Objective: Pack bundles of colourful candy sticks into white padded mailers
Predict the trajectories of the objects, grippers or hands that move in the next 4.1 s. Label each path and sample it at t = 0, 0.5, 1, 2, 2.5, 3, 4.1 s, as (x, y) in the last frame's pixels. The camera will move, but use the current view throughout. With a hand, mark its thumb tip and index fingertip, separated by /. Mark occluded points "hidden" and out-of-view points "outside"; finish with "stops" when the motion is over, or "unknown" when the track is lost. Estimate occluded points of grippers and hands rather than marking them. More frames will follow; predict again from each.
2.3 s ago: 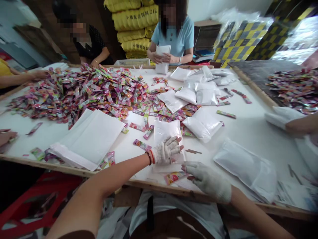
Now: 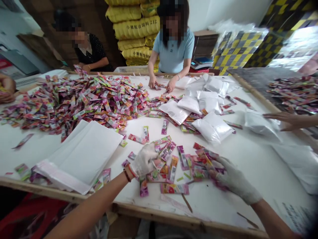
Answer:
bundle of colourful candy sticks: (184, 164) (189, 169) (187, 166) (192, 168) (190, 170) (190, 166) (193, 169)
left hand: (160, 161)/(156, 161) (174, 154)/(171, 150) (167, 148)/(165, 144) (167, 134)/(165, 131) (160, 165)/(159, 163) (161, 160)/(165, 158) (175, 168)/(178, 167)
right hand: (212, 169)/(213, 158) (206, 170)/(208, 169) (200, 159)/(199, 153) (209, 150)/(206, 146) (215, 171)/(212, 171) (203, 158)/(200, 155) (199, 164)/(198, 160)

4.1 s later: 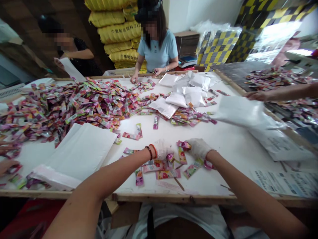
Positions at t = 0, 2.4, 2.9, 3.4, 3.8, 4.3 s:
bundle of colourful candy sticks: (183, 155) (178, 165) (178, 167) (178, 169) (178, 170) (184, 172)
white padded mailer: (79, 155) (79, 155) (75, 156) (127, 151) (158, 149) (157, 149)
right hand: (187, 150)/(187, 148) (170, 166)/(170, 158) unknown

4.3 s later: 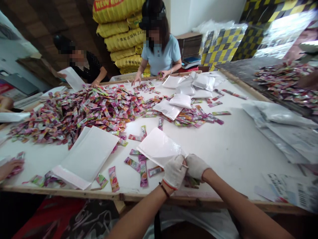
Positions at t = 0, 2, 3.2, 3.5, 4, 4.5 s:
bundle of colourful candy sticks: (190, 174) (183, 114) hidden hidden hidden hidden
white padded mailer: (161, 150) (179, 119) (187, 149) (182, 151) (176, 152) (180, 150)
left hand: (186, 160)/(186, 163) (168, 111)/(164, 114) (192, 178)/(191, 181) (193, 180)/(193, 188) (189, 149)/(188, 141) (188, 158)/(191, 151)
right hand: (184, 169)/(185, 167) (197, 111)/(205, 115) unknown

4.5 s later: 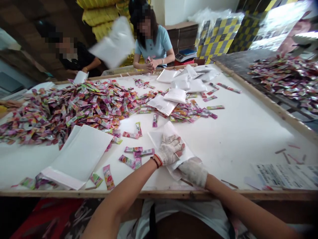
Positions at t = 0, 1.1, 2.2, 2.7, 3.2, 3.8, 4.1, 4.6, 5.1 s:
white padded mailer: (171, 147) (176, 145) (274, 113) (274, 113) (274, 113) (274, 113) (274, 113) (274, 113) hidden
bundle of colourful candy sticks: hidden (189, 112) (189, 111) (180, 149) (179, 157) (179, 155) (187, 154) (189, 156) (194, 160)
left hand: (182, 154)/(184, 146) (174, 177)/(170, 167) (180, 119)/(180, 117) (179, 166)/(178, 147) (176, 153)/(178, 152) (172, 153)/(174, 150) (178, 151)/(182, 148) (170, 158)/(175, 153) (178, 162)/(179, 155)

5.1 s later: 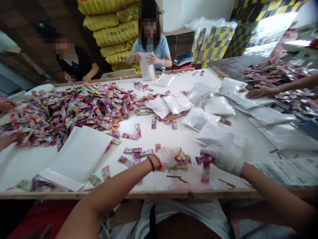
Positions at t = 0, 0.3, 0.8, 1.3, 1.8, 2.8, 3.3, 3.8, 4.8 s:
bundle of colourful candy sticks: (193, 160) (197, 155) (186, 158) (156, 145) (150, 172) (123, 148) (128, 154) (165, 117) (168, 149)
left hand: (178, 162)/(178, 155) (180, 166)/(179, 159) (168, 159)/(168, 156) (146, 149)/(147, 144) (142, 177)/(141, 176) (110, 179)/(111, 173) (129, 166)/(129, 166) (146, 125)/(144, 123) (169, 141)/(174, 140)
right hand: (208, 158)/(202, 158) (212, 151)/(208, 144) (194, 159)/(190, 158) (163, 150)/(163, 149) (158, 167)/(158, 165) (129, 142)/(130, 139) (130, 145)/(132, 143) (171, 119)/(175, 116) (159, 154)/(165, 158)

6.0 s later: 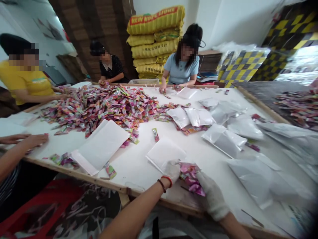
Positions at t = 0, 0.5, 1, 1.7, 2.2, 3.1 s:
bundle of colourful candy sticks: (192, 178) (192, 178) (191, 176) (192, 159) (194, 134) hidden
white padded mailer: (165, 156) (166, 152) (167, 150) (160, 156) (189, 147) hidden
left hand: (182, 163)/(185, 164) (189, 161)/(188, 164) (190, 167)/(190, 165) (180, 153)/(182, 156) (182, 137)/(184, 139) unknown
right hand: (196, 184)/(192, 172) (187, 172)/(186, 170) (190, 170)/(191, 171) (205, 155)/(200, 152) (200, 132)/(203, 137) (189, 163)/(184, 163)

